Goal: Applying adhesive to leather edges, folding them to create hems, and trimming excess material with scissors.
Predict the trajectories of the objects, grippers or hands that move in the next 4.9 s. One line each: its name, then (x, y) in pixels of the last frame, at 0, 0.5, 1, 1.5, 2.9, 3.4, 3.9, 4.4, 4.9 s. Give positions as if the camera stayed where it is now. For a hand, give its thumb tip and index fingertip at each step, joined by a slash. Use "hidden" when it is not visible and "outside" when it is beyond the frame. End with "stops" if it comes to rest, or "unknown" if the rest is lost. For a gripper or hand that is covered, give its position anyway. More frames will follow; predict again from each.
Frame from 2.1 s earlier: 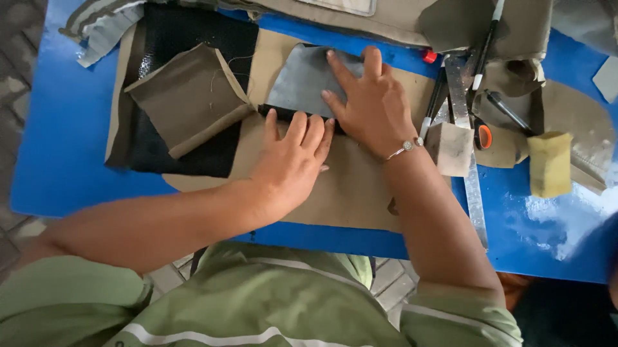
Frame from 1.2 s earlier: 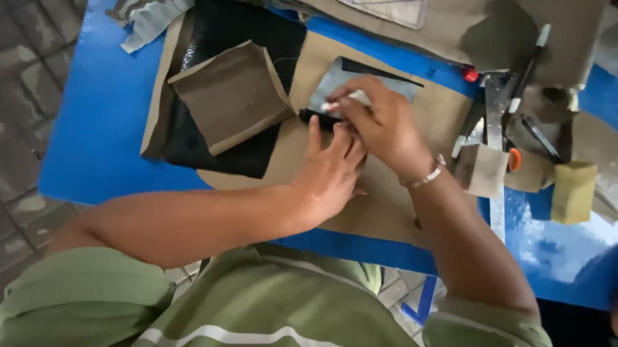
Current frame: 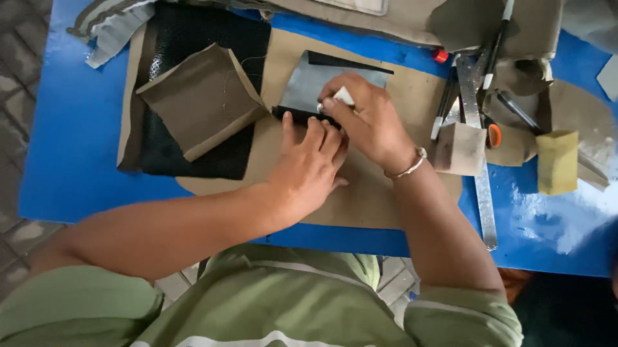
small white glue tube: (338, 99) (343, 89) (321, 95) (343, 98) (361, 102) (355, 100) (386, 87) (385, 87) (349, 86)
left hand: (341, 182)/(343, 133) (344, 179)/(346, 132) (347, 180)/(343, 133) (348, 181)/(348, 126) (343, 182)/(348, 130) (342, 181)/(347, 127) (349, 180)/(349, 118) (349, 169)/(345, 110) (349, 177)/(346, 116)
right hand: (328, 101)/(323, 93) (333, 96)/(332, 91) (311, 98)/(306, 93) (332, 98)/(330, 96) (347, 100)/(349, 98) (346, 98)/(347, 93) (381, 85)/(380, 90) (383, 86)/(383, 95) (343, 83)/(340, 81)

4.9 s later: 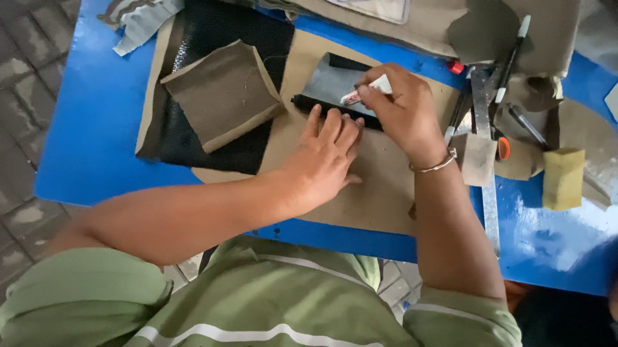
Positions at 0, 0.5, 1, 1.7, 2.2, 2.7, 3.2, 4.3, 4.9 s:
black leather piece with gray backing: (348, 91) (355, 94) (345, 89) (365, 89) (368, 109) (350, 108) (335, 105) (324, 101) (362, 104)
small white glue tube: (369, 91) (405, 95) (366, 93) (416, 88) (406, 100) (388, 98) (359, 100) (340, 98) (419, 94)
left hand: (359, 180)/(362, 120) (357, 179)/(359, 125) (358, 181)/(362, 121) (340, 118)/(365, 94) (345, 127)/(351, 127) (354, 181)/(354, 138) (358, 187)/(354, 139) (354, 187)/(355, 141) (356, 169)/(361, 111)
right hand: (363, 87)/(360, 85) (394, 99)/(394, 97) (349, 95)/(352, 91) (412, 86)/(413, 93) (396, 104)/(399, 103) (377, 101)/(375, 98) (351, 101)/(347, 95) (335, 98)/(329, 89) (418, 93)/(415, 94)

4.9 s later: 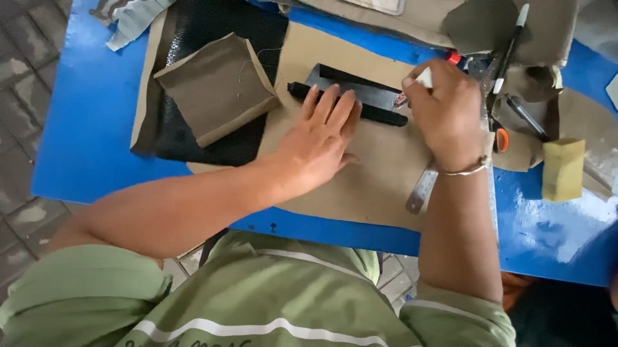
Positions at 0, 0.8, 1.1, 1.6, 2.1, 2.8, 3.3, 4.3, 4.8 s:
black leather piece with gray backing: (357, 95) (313, 88) (351, 97) (352, 96) (371, 102) (348, 108) (315, 99) (362, 117) (342, 105)
small white glue tube: (415, 85) (330, 84) (403, 91) (408, 86) (411, 86) (388, 94) (335, 91) (386, 92) (370, 90)
left hand: (353, 161)/(356, 103) (358, 171)/(355, 121) (354, 173)/(359, 112) (355, 171)/(362, 109) (342, 113)/(364, 100) (338, 146)/(347, 133) (338, 143)/(353, 131) (339, 130)/(348, 125) (335, 140)/(349, 125)
right hand: (413, 84)/(411, 85) (324, 88)/(319, 74) (393, 91)/(394, 92) (406, 89)/(400, 102) (409, 85)/(405, 92) (385, 96)/(382, 99) (328, 91)/(327, 86) (380, 93)/(378, 93) (369, 86)/(365, 91)

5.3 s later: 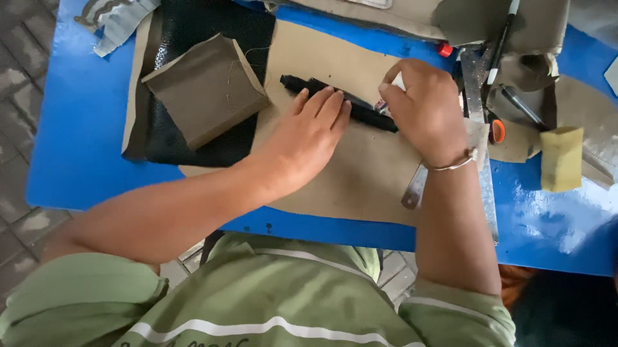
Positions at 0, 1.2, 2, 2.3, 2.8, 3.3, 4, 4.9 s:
black leather piece with gray backing: (346, 102) (341, 118) (364, 71) (375, 10) (358, 83) (352, 95) (347, 84) (346, 76)
small white glue tube: (392, 89) hidden hidden hidden hidden (367, 127) (369, 106) (361, 112)
left hand: (326, 130)/(347, 102) (328, 105)/(339, 104) (370, 92)/(325, 89) (343, 36)/(332, 33) (315, 112)/(308, 117) (319, 169)/(310, 146) (319, 127)/(310, 128) (313, 120)/(309, 118)
right hand: (394, 91)/(388, 101) (361, 114)/(355, 102) (373, 80)/(373, 77) (390, 60)/(384, 58) (361, 124)/(356, 123) (362, 135)/(358, 121) (352, 102)/(360, 111) (342, 107)/(339, 113)

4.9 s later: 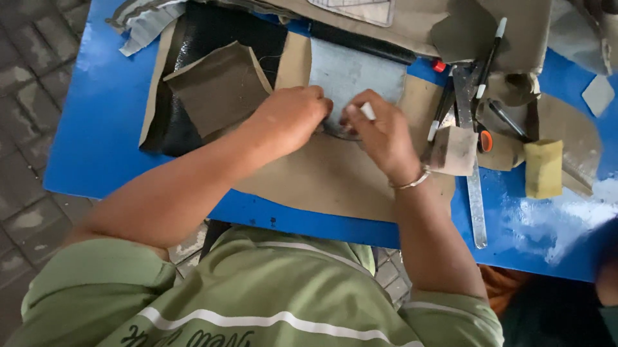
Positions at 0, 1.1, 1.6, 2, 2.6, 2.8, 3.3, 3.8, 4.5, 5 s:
black leather piece with gray backing: (355, 77) (352, 84) (352, 86) (381, 57) stops
small white glue tube: (364, 114) (363, 112) (372, 113) (341, 120) hidden hidden hidden hidden hidden hidden
brown hemmed leather piece: (218, 90) (218, 90) (218, 90) (227, 97) (368, 119) (360, 121) (377, 120) (368, 122) (387, 98) (388, 102)
left hand: (319, 120)/(316, 118) (297, 112)/(311, 114) (307, 102)/(304, 100) (238, 56)/(242, 35) (349, 86)/(362, 70) (346, 93)/(364, 80) (371, 111)/(365, 92) (370, 107)/(359, 100) (364, 79)/(371, 43) (359, 83)/(359, 83)
right hand: (347, 108)/(344, 114) (346, 107)/(349, 119) (358, 113)/(367, 114) (331, 132)/(348, 117) (371, 96)/(379, 83) (375, 99)/(376, 90) (405, 85)/(405, 87) (391, 96)/(390, 105) (392, 87)/(393, 84) (382, 87)/(389, 70)

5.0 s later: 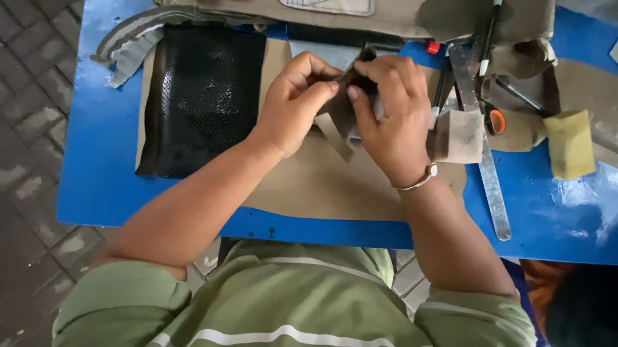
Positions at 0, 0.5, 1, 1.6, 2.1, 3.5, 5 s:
brown hemmed leather piece: (344, 104) (355, 113) (355, 109) (358, 100) (352, 101) (347, 38) outside
scissors with orange and black handles: (493, 116) (493, 116) (493, 116) (494, 113) (491, 107) (316, 62) (324, 101)
left hand: (334, 83)/(334, 83) (353, 101)/(353, 75) (339, 85)/(334, 67) (334, 89)/(342, 38) (330, 89)/(338, 41) (311, 55)/(335, 38) (274, 40)/outside
right hand: (355, 85)/(359, 66) (362, 87)/(378, 69) (502, 114)/(524, 137) (497, 124)/(509, 113) (515, 115)/(517, 103) (336, 100)/(332, 56) (342, 119)/(307, 116)

